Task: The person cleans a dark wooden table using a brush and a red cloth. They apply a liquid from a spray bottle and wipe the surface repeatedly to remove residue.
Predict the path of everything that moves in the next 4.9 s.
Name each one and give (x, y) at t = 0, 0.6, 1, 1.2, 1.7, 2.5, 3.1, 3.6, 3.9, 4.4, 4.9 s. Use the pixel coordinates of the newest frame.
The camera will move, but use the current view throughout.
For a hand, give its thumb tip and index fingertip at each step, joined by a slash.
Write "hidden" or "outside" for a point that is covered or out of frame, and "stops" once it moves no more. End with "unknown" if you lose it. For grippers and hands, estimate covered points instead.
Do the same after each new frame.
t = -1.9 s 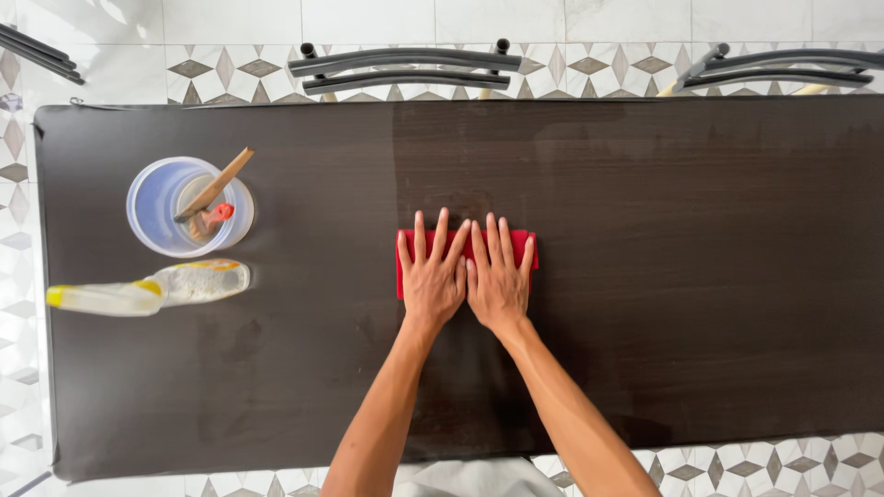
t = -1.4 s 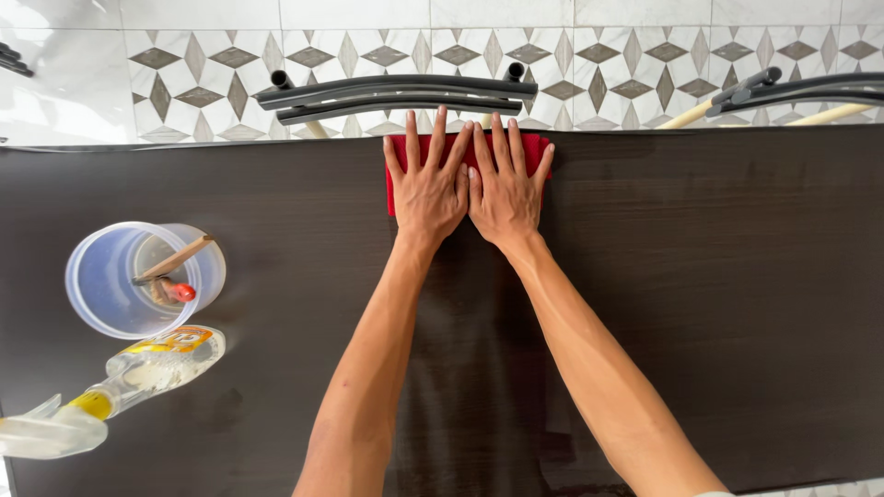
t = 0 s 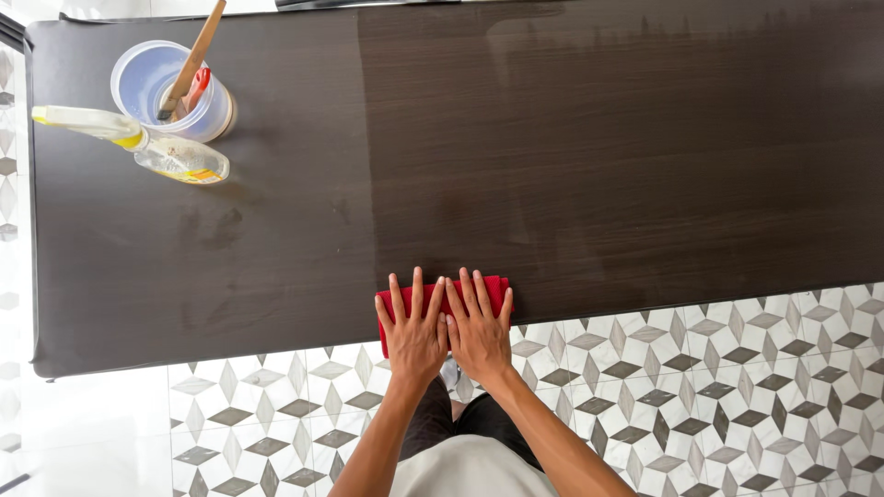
folded red cloth: (443, 316) (441, 205) (439, 101) (437, 82) (437, 132) (448, 336) (458, 173) (460, 91) (459, 111) (471, 271) (476, 319)
left hand: (443, 313)/(439, 278) (440, 198)/(438, 164) (438, 95)/(437, 59) (437, 73)/(436, 39) (437, 125)/(434, 92) (449, 330)/(447, 293) (459, 167)/(459, 131) (461, 83)/(460, 48) (463, 107)/(460, 73) (472, 265)/(468, 231) (479, 312)/(478, 276)
right hand: (449, 315)/(450, 279) (444, 204)/(448, 169) (443, 100)/(445, 65) (442, 80)/(443, 45) (442, 131)/(442, 95) (454, 332)/(456, 294) (464, 170)/(468, 135) (467, 85)/(466, 50) (467, 112)/(466, 77) (477, 267)/(477, 231) (482, 314)/(487, 276)

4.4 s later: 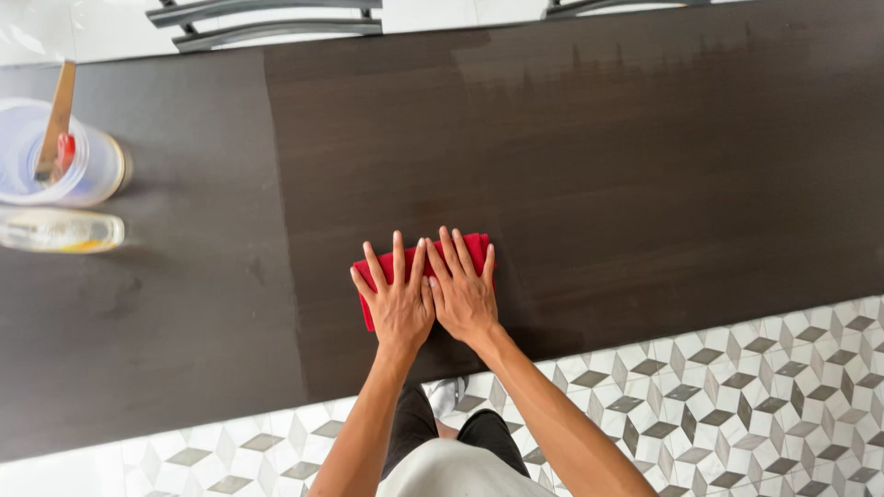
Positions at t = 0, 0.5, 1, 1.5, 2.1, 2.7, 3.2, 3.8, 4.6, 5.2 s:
folded red cloth: (425, 282) (433, 331) (432, 184) (433, 109) (442, 247) (461, 361) (458, 243) (459, 124) (481, 281) (493, 313)
left hand: (426, 275)/(421, 241) (436, 323)/(432, 287) (436, 178)/(434, 143) (436, 102)/(434, 67) (444, 241)/(439, 206) (464, 356)/(462, 318) (462, 237)/(463, 199) (463, 116)/(462, 77) (483, 278)/(479, 240) (490, 298)/(477, 259)
right hand: (432, 277)/(430, 240) (439, 325)/(443, 286) (440, 183)/(443, 145) (441, 105)/(439, 68) (448, 244)/(447, 205) (467, 355)/(470, 314) (465, 241)/(470, 202) (468, 117)/(470, 79) (486, 281)/(489, 240) (496, 303)/(505, 263)

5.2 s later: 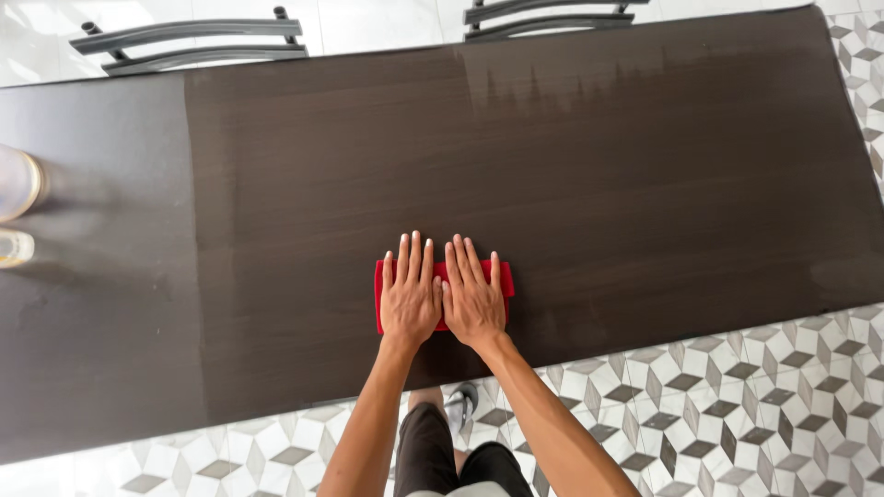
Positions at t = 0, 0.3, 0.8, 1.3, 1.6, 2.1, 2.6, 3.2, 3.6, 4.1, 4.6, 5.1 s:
folded red cloth: (442, 295) (441, 223) (440, 132) (446, 179) (460, 280) (477, 377) (472, 264) (462, 132) (472, 175) (506, 343) (522, 353) (515, 218)
left hand: (438, 281)/(425, 246) (435, 201)/(421, 170) (436, 112)/(421, 83) (440, 163)/(424, 132) (454, 262)/(438, 230) (468, 357)/(453, 321) (466, 246)/(453, 212) (456, 114)/(441, 85) (467, 157)/(452, 125) (502, 325)/(482, 292) (517, 333)/(499, 297) (509, 198)/(494, 165)
right hand: (445, 287)/(452, 249) (442, 205)/(453, 170) (442, 117)/(446, 83) (446, 166)/(452, 129) (460, 265)/(467, 227) (475, 360)/(482, 319) (473, 250)/(481, 214) (464, 118)/(464, 90) (473, 160)/(479, 124) (506, 329)/(513, 289) (522, 336)/(529, 297) (516, 201)/(523, 166)

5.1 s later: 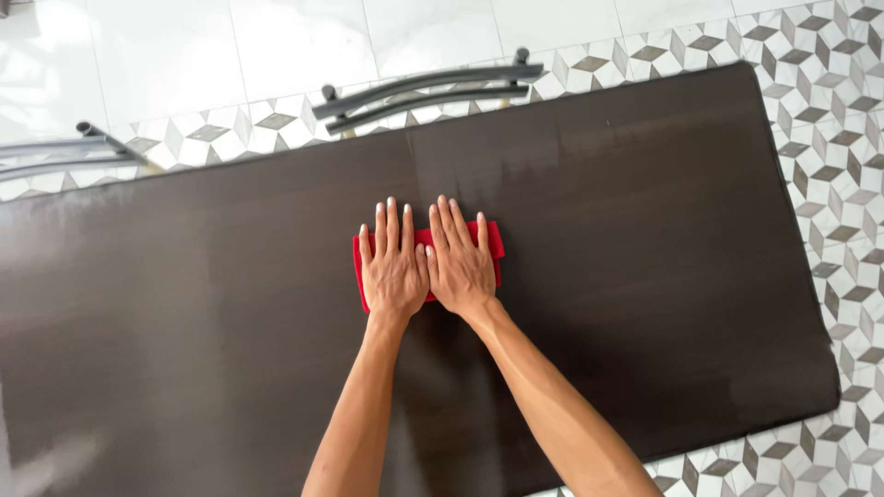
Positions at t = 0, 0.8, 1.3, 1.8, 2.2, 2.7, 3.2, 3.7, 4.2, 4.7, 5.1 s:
folded red cloth: (428, 266) (434, 184) (481, 383) (497, 428) (486, 292) (490, 197) (492, 237) (554, 443) (574, 447) (563, 280) (565, 224)
left hand: (421, 245)/(404, 207) (428, 165)/(412, 126) (476, 364)/(456, 324) (491, 405)/(474, 363) (480, 269)/(464, 230) (483, 175)/(468, 137) (487, 218)/(470, 180) (550, 424)/(529, 384) (569, 427)/(555, 384) (559, 260)/(546, 221) (561, 202)/(542, 188)
right hand: (429, 248)/(437, 207) (437, 168)/(441, 126) (482, 366)/(492, 322) (498, 405)/(511, 361) (489, 272)/(500, 230) (491, 179)/(494, 143) (493, 220)/(501, 179) (555, 423)/(563, 378) (575, 427)/(587, 383) (567, 263)/(577, 223) (570, 206)/(568, 184)

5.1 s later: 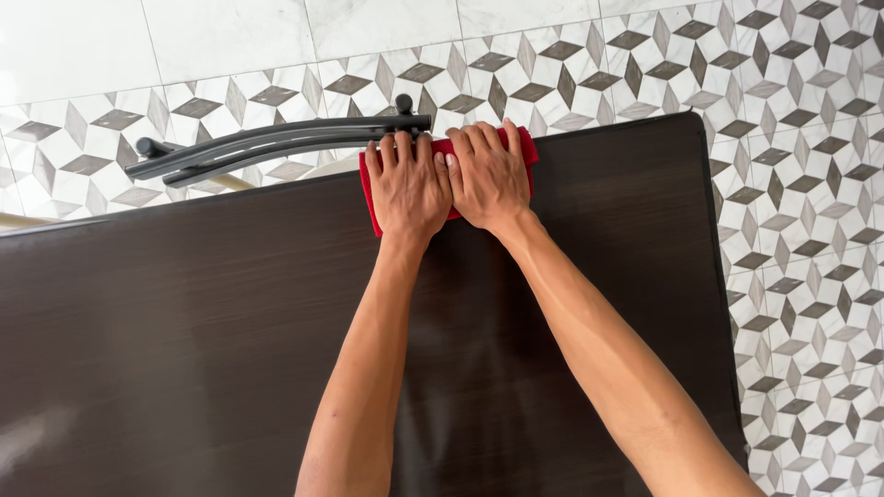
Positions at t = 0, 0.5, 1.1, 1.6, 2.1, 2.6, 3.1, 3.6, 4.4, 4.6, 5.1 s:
folded red cloth: (449, 179) (457, 244) outside (554, 465) (541, 268) (538, 202) (582, 398) outside (620, 304) (614, 250) (630, 313)
left hand: (439, 153)/(422, 135) (450, 223)/(428, 177) outside/(524, 468) (550, 446)/(531, 404) (536, 247)/(519, 204) (532, 181)/(511, 138) (580, 381)/(555, 341) outside (617, 283)/(600, 237) (612, 230)/(594, 184) (629, 297)/(606, 252)
right hand: (451, 157)/(454, 130) (460, 225)/(470, 173) outside/(563, 464) (557, 446)/(569, 400) (543, 249)/(556, 202) (541, 183)/(551, 134) (588, 384)/(598, 338) outside (624, 284)/(638, 235) (620, 232)/(633, 182) (636, 297)/(653, 245)

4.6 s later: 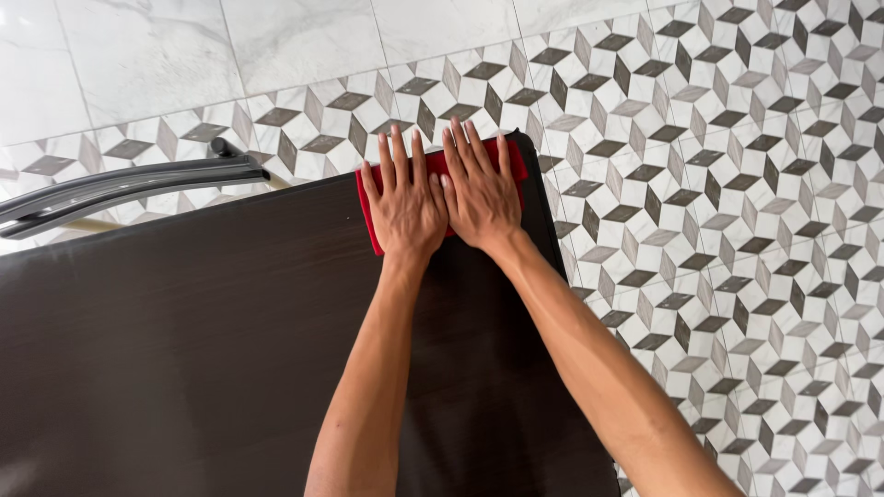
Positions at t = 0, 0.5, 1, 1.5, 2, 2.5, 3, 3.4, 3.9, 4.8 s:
folded red cloth: (442, 193) (452, 248) (559, 495) outside (554, 365) (522, 238) (553, 338) outside outside outside
left hand: (434, 173)/(413, 131) (445, 232)/(420, 190) (551, 479)/(526, 438) outside/(560, 479) (547, 344)/(526, 303) (516, 218)/(497, 175) (548, 321)/(527, 282) outside/(625, 479) outside outside
right hand: (444, 176)/(449, 128) (455, 233)/(461, 182) (560, 480)/(567, 434) outside/(599, 476) (557, 347)/(563, 300) (527, 220)/(530, 172) (557, 321)/(564, 274) outside/(661, 472) outside outside

